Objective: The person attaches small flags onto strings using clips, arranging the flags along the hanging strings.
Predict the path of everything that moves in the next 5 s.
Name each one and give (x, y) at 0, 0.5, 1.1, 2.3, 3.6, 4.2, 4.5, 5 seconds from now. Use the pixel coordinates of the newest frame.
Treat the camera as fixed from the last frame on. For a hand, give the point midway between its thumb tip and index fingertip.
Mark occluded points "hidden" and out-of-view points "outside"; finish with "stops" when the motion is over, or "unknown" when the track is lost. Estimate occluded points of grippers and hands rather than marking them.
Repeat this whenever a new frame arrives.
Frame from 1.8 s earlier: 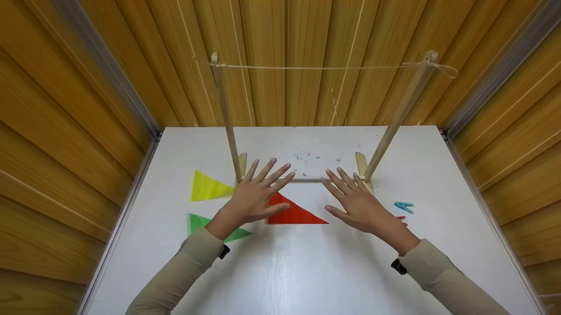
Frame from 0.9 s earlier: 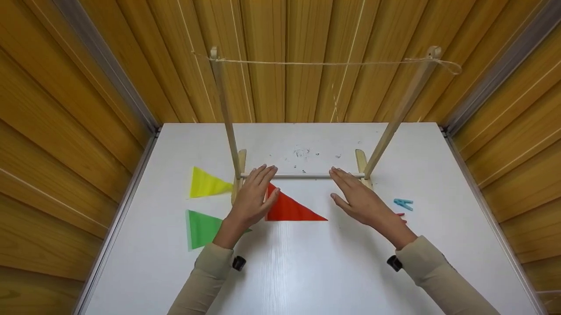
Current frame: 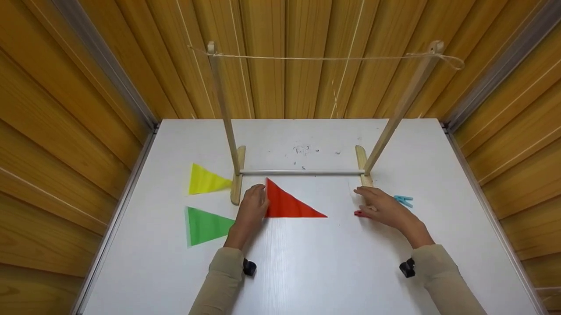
red triangular flag: (287, 204) (287, 203) (288, 208) (280, 206) (277, 193) (278, 191) (278, 187) (282, 178)
red clothespin: (360, 214) (360, 214) (363, 213) (363, 214) (362, 202) (355, 196) (350, 193) (345, 186)
left hand: (271, 193) (273, 196) (271, 203) (278, 189) (282, 184) (281, 182) (279, 180) (280, 173)
right hand: (362, 202) (366, 211) (369, 214) (371, 218) (369, 207) (362, 200) (358, 198) (353, 190)

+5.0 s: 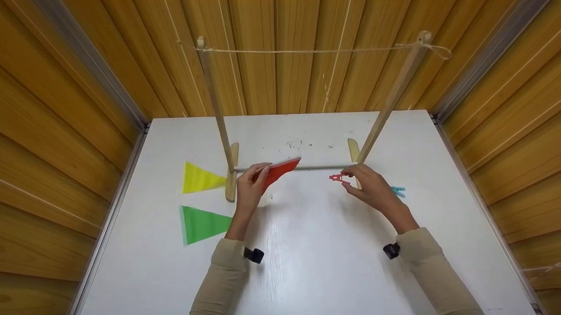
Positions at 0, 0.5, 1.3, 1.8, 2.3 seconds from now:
red triangular flag: (277, 172) (279, 166) (294, 157) (309, 147) (332, 133)
red clothespin: (339, 179) (337, 172) (346, 157) (352, 147) (367, 130)
left hand: (274, 168) (277, 161) (289, 154) (303, 145) (327, 129)
right hand: (347, 182) (347, 173) (358, 160) (365, 150) (381, 134)

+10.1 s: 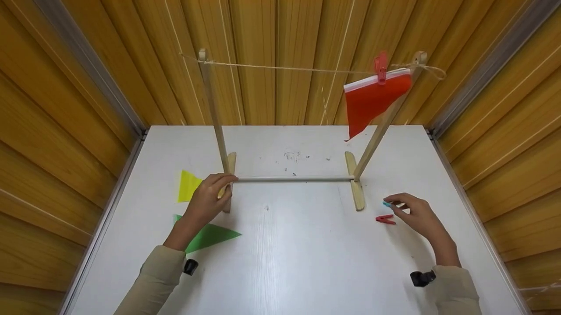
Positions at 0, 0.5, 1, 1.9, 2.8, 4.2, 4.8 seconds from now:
green triangular flag: (204, 235) (204, 235) (204, 235) (206, 236) (210, 224) (222, 219) (224, 217)
left hand: (238, 186) (208, 213) (184, 227) (184, 229) (187, 231) (204, 212) (206, 204)
right hand: (393, 208) (393, 221) stops

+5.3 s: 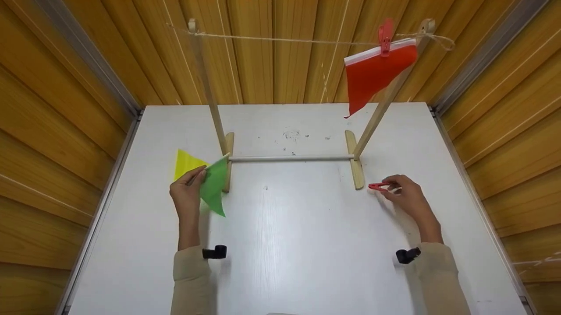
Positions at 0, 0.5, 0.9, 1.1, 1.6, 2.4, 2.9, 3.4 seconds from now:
green triangular flag: (215, 184) (223, 171) (234, 165) (238, 163) (245, 161) (263, 148) (275, 140) (282, 136)
red clothespin: (378, 186) (371, 178) (362, 171) (359, 169) (353, 162) (345, 153) (345, 143) (347, 133)
left hand: (209, 171) (218, 162) (229, 158) (232, 156) (242, 152) (262, 137) (274, 128) (284, 122)
right hand: (388, 190) (381, 181) (374, 176) (369, 173) (365, 166) (357, 157) (359, 147) (361, 137)

